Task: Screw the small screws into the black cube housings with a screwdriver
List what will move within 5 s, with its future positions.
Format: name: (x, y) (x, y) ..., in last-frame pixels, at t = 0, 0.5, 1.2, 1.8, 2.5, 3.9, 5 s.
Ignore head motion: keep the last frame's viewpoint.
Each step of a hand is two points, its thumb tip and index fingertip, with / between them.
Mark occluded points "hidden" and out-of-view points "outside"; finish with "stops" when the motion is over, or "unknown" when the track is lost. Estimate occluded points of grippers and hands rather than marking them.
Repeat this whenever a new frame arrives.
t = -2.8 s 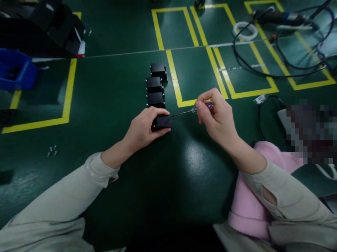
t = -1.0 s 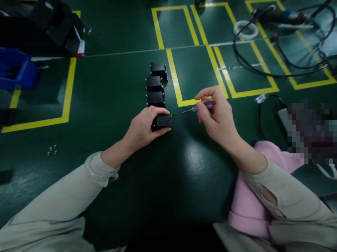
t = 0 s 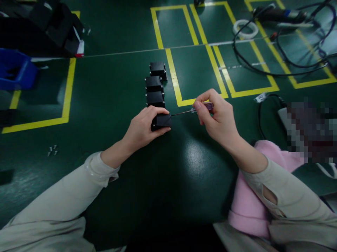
right hand: (194, 102)/(195, 109) (195, 103)/(195, 102) (194, 103)/(194, 107) (195, 103)/(194, 100) (196, 102)/(193, 102) (195, 102)/(195, 108) (197, 99)/(197, 101)

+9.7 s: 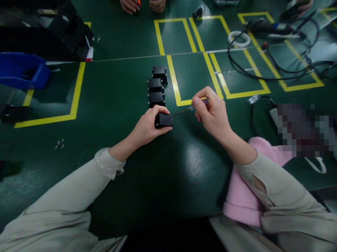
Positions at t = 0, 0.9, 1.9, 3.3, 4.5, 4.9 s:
right hand: (192, 98)/(194, 106) (193, 97)/(194, 101) (193, 97)/(194, 100) (194, 97)/(194, 104) (194, 98)/(193, 98) (194, 97)/(193, 98)

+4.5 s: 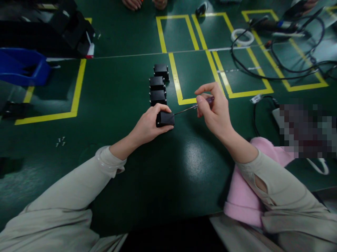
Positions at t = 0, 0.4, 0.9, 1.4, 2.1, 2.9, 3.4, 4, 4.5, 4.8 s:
right hand: (196, 96)/(196, 97) (197, 96)/(196, 96) (195, 96)/(196, 102) (195, 96)/(195, 101) (196, 96)/(195, 96) (195, 98)/(193, 101) (194, 98)/(194, 103) (195, 98)/(191, 96) (195, 97)/(191, 97) (196, 97)/(193, 100)

